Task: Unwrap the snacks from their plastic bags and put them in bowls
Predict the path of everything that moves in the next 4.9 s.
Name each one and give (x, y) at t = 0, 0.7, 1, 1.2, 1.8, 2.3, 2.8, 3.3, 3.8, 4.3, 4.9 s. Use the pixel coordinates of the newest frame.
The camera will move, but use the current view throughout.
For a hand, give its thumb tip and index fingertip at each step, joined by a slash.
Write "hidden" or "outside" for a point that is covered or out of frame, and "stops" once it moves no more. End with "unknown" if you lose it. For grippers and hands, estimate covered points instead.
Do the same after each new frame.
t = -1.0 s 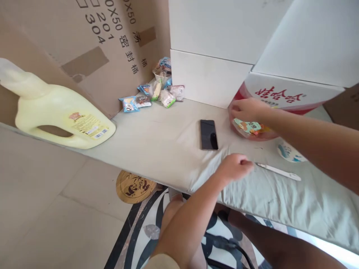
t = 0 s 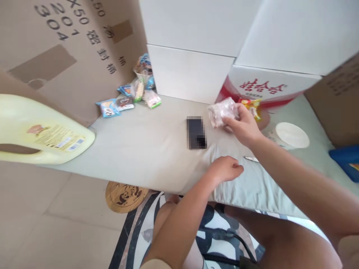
brown snack packet: (223, 113) (250, 161) (253, 153) (247, 150) (238, 147) (232, 142) (241, 157) (236, 162) (252, 162) (244, 167) (239, 171)
clear plastic wrap: (222, 113) (249, 161) (252, 153) (246, 150) (236, 147) (230, 142) (239, 155) (242, 163) (244, 157) (235, 179) (238, 184)
white utility knife: (251, 158) (251, 158) (251, 158) (251, 158) (248, 151) (260, 153) (280, 165) stops
left hand: (240, 168)/(232, 172) (259, 162)/(245, 150) (260, 157)/(241, 140) (258, 158)/(240, 139) (243, 156)/(237, 137) (240, 148)/(227, 134) (239, 148)/(236, 150) (214, 155)/(216, 144) (227, 157)/(228, 158) (227, 163)/(223, 152) (244, 167)/(234, 164)
right hand: (220, 118)/(226, 111) (265, 164)/(265, 149) (258, 161)/(259, 156) (262, 160)/(261, 159) (267, 162)/(256, 160) (270, 161)/(261, 156) (253, 168)/(248, 155) (289, 170)/(282, 166) (276, 164)/(267, 162) (261, 179)/(250, 169) (241, 178)/(238, 161)

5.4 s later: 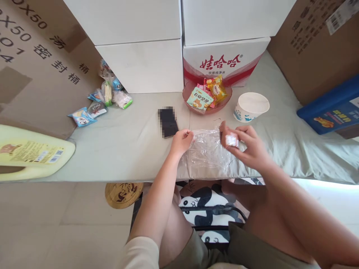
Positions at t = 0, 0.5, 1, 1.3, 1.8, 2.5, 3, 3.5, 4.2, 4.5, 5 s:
brown snack packet: (229, 137) (219, 100) (215, 103) stops
clear plastic wrap: (206, 152) (209, 154) (205, 156) (208, 161) (207, 165) (213, 163) (206, 161) (214, 160) (214, 157) (219, 149) (217, 138)
left hand: (193, 133)/(194, 139) (196, 132)/(195, 138) (197, 136)/(198, 140) (200, 135)/(198, 133) (191, 142)/(191, 139) (196, 164)/(198, 152) (190, 154)/(193, 150) (185, 138)/(185, 140) (200, 119)/(211, 128) (221, 136)/(220, 138) (200, 136)/(199, 136)
right hand: (225, 145)/(224, 131) (221, 95)/(213, 94) (218, 160)/(212, 149) (223, 170)/(214, 149) (228, 178)/(220, 152) (230, 157)/(225, 152) (224, 155)/(221, 152) (244, 154)/(242, 153) (219, 154)/(217, 155) (222, 137)/(222, 140) (235, 139)/(234, 138)

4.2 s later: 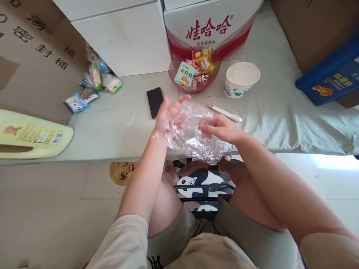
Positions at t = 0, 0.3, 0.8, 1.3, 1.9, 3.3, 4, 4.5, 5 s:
clear plastic wrap: (194, 133) (201, 126) (197, 114) (198, 126) (202, 118) (198, 94) hidden hidden hidden
left hand: (176, 94)/(192, 105) (201, 111)/(203, 115) (181, 114)/(180, 114) (186, 108)/(186, 122) (192, 115)/(191, 113) (197, 91)/(189, 92) (241, 77)/(246, 71) (241, 87)/(250, 79) (247, 83)/(242, 88)
right hand: (197, 129)/(197, 131) (204, 114)/(205, 117) (212, 113)/(213, 113) (205, 123)/(212, 111) (208, 115)/(212, 118) (226, 108)/(220, 112) (215, 110)/(211, 116) (214, 115)/(218, 120) (209, 119)/(206, 125)

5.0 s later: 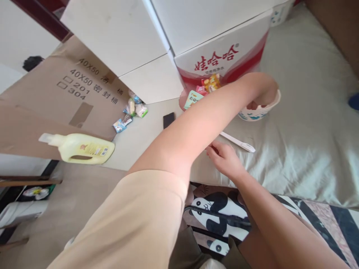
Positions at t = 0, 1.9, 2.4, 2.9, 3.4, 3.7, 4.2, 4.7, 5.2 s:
green-edged snack packet: (141, 111) (195, 146) (197, 146) (199, 148) (198, 149) (201, 149) (201, 150) (201, 149) (195, 155)
clear plastic wrap: (141, 111) (195, 146) (197, 146) (199, 148) (198, 149) (201, 149) (201, 149) (201, 148) (194, 155)
white utility knife: (237, 141) (237, 141) (237, 141) (237, 141) (237, 141) (229, 139) (204, 147) (241, 143) (250, 156)
left hand: (258, 106)/(253, 112) (187, 159)/(195, 150) (185, 159)/(195, 149) (186, 160)/(195, 150) (185, 160)/(197, 152) (194, 165)/(203, 158) (197, 165)/(202, 155) (198, 166)/(202, 157) (181, 156)/(183, 156)
right hand: (207, 149)/(205, 155) outside outside outside (195, 250)/(190, 251) (235, 147)/(237, 137) (214, 148)/(215, 150) (255, 148)/(252, 146) (207, 158)/(202, 146)

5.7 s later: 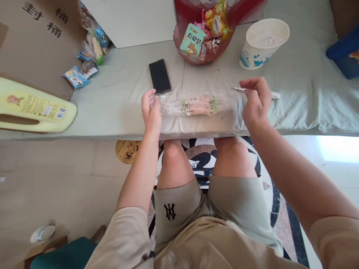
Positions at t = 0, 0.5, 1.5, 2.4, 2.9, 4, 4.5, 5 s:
green-edged snack packet: (199, 105) (200, 106) (198, 108) (197, 108) (202, 109) outside (181, 38) (192, 40)
clear plastic wrap: (197, 106) (196, 107) (195, 118) (203, 118) (202, 116) (209, 109) (212, 109) (197, 108)
left hand: (163, 98)/(158, 90) (170, 109)/(173, 110) (179, 97)/(183, 98) (179, 99)/(179, 101) (178, 100)/(178, 102) (178, 101)/(180, 103) (178, 102)/(179, 104) (175, 92)/(174, 97)
right hand: (246, 89)/(236, 81) (218, 105)/(209, 92) (204, 115)/(192, 102) (203, 113)/(195, 106) (209, 115)/(199, 102) (174, 20)/outside (189, 49)/(186, 44) (213, 117)/(206, 105)

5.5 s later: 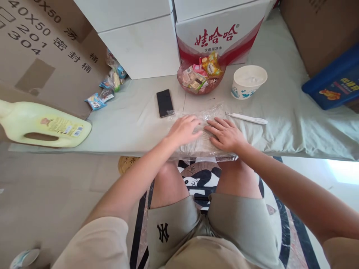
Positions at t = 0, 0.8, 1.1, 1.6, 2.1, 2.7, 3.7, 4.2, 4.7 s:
clear plastic wrap: (202, 136) (197, 140) (190, 142) (183, 132) (200, 124) (198, 145) (201, 129) (195, 133) (205, 116)
left hand: (197, 127)/(197, 121) (168, 123)/(170, 122) (169, 119)/(167, 119) (163, 96)/(173, 102) (191, 129)/(194, 125) (191, 125)/(188, 132) (196, 129)/(195, 127) (183, 118)/(185, 130) (193, 124)/(189, 121)
right hand: (210, 137)/(204, 127) (224, 130)/(225, 126) (227, 145)/(227, 139) (189, 132)/(194, 136) (208, 123)/(209, 121) (211, 128)/(211, 140) (205, 127)/(208, 126) (205, 125)/(211, 128) (212, 125)/(215, 126)

